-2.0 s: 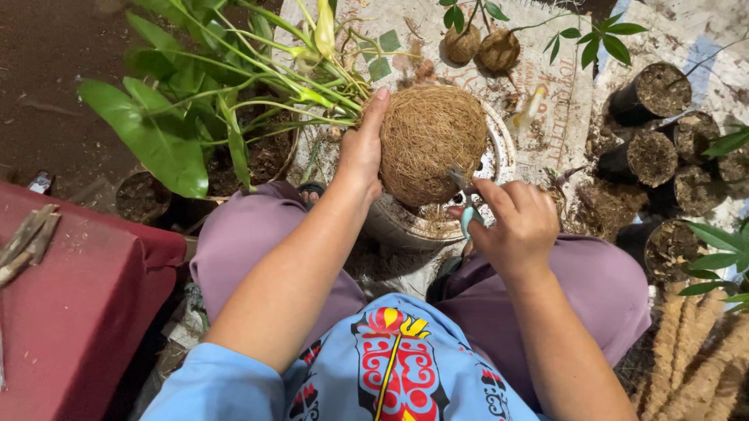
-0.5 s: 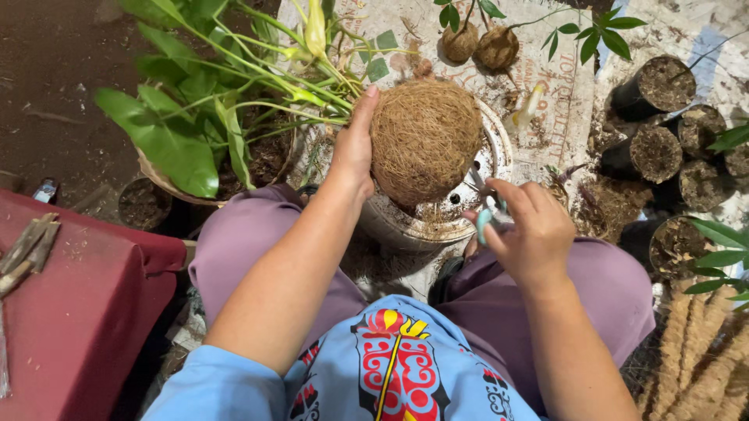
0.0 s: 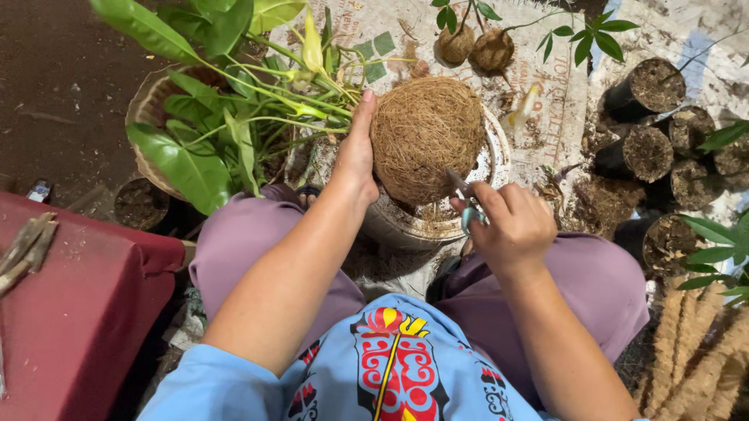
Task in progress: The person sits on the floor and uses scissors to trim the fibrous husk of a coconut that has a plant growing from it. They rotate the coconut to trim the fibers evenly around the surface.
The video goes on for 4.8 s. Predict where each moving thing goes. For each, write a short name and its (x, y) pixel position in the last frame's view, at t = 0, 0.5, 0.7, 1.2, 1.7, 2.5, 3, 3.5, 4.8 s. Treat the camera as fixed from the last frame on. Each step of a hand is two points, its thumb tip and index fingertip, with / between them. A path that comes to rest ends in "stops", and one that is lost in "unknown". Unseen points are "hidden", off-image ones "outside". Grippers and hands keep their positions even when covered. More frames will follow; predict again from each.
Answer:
coconut fiber ball with leafy plant: (427, 140) (425, 134) (426, 131) (429, 134) (429, 135) (420, 125) (409, 113) (409, 114) (406, 120)
scissors with mint-green handles: (468, 199) (468, 193) (464, 214) (452, 233) (455, 242) (475, 227) (434, 208) (438, 199) (454, 190)
left hand: (366, 94)/(382, 99) (362, 90)/(395, 104) (362, 90)/(397, 104) (366, 85)/(386, 89) (368, 80)/(384, 86) (358, 74)/(387, 89) (333, 95)/(381, 79) (335, 104)/(387, 85) (333, 100)/(387, 83)
right hand: (454, 200)/(478, 187) (448, 202)/(478, 182) (443, 213)/(466, 200) (467, 270)/(435, 245) (470, 286)/(440, 257) (460, 254)/(466, 224) (415, 226)/(437, 195) (417, 196)/(439, 178) (425, 202)/(462, 174)

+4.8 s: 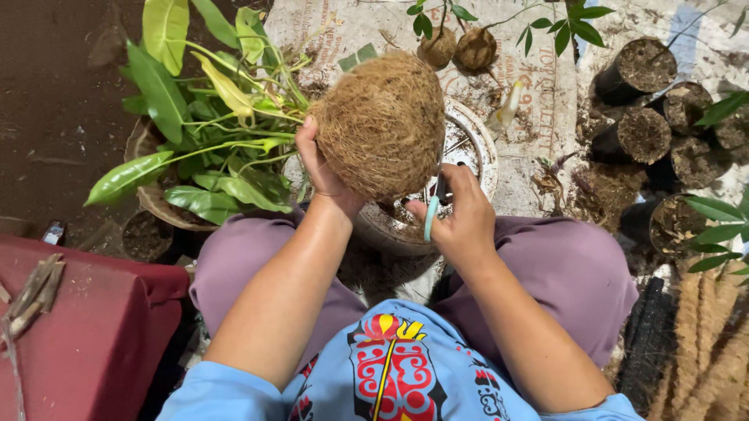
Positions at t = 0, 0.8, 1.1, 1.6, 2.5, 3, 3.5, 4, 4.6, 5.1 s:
coconut fiber ball with leafy plant: (382, 126) (385, 132) (385, 131) (390, 141) (393, 154) (406, 150) (408, 144) (405, 143) stops
scissors with mint-green handles: (437, 189) (446, 189) (457, 187) (453, 186) (467, 188) (423, 246) (404, 233) (406, 249) (455, 188) (455, 193)
left hand: (307, 116)/(359, 92) (314, 115)/(359, 93) (312, 112)/(357, 91) (322, 112)/(368, 99) (326, 112)/(359, 107) (346, 115)/(369, 113) (350, 120)/(349, 107) (351, 117)/(349, 102) (341, 107)/(343, 99) (345, 108)/(350, 102)
right hand: (410, 205)/(443, 172) (418, 202)/(449, 180) (421, 203)/(459, 168) (419, 209)/(458, 173) (437, 204)/(471, 181) (425, 291)/(409, 247) (433, 258)/(390, 249) (411, 275)/(405, 255) (429, 207)/(470, 168) (432, 202)/(462, 173)

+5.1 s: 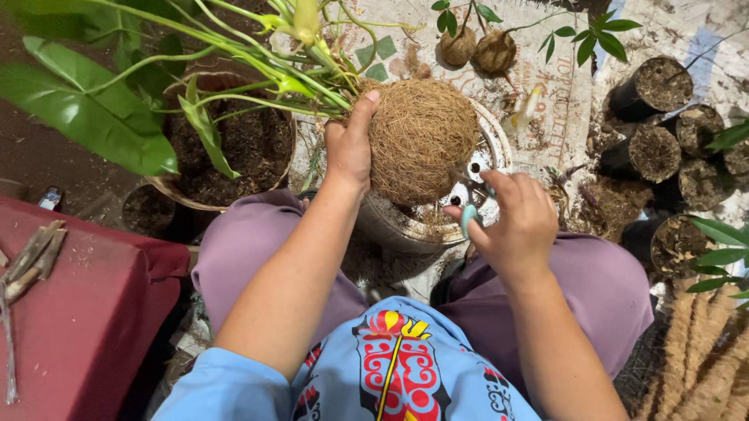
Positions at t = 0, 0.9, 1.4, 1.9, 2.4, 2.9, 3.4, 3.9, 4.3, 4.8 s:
coconut fiber ball with leafy plant: (421, 140) (421, 146) (421, 146) (417, 148) (421, 150) (420, 154) (419, 158) (418, 163) (416, 163) (424, 166)
scissors with mint-green handles: (477, 194) (474, 190) (463, 187) (482, 199) (476, 198) (478, 192) (474, 192) (501, 197) (486, 198) (502, 194)
left hand: (371, 99)/(375, 93) (377, 99)/(379, 97) (380, 100)/(380, 100) (381, 102)/(379, 104) (385, 105)/(384, 102) (387, 105)/(388, 106) (396, 112)/(393, 108) (400, 117)/(392, 125) (400, 120)/(395, 116) (429, 127)/(408, 116)
right hand: (452, 202)/(487, 175) (454, 198)/(479, 179) (447, 206)/(474, 170) (454, 203)/(482, 188) (445, 213)/(485, 177) (452, 207)/(482, 188) (447, 215)/(480, 183) (469, 213)/(504, 186) (457, 218)/(488, 188) (498, 207)/(514, 188)

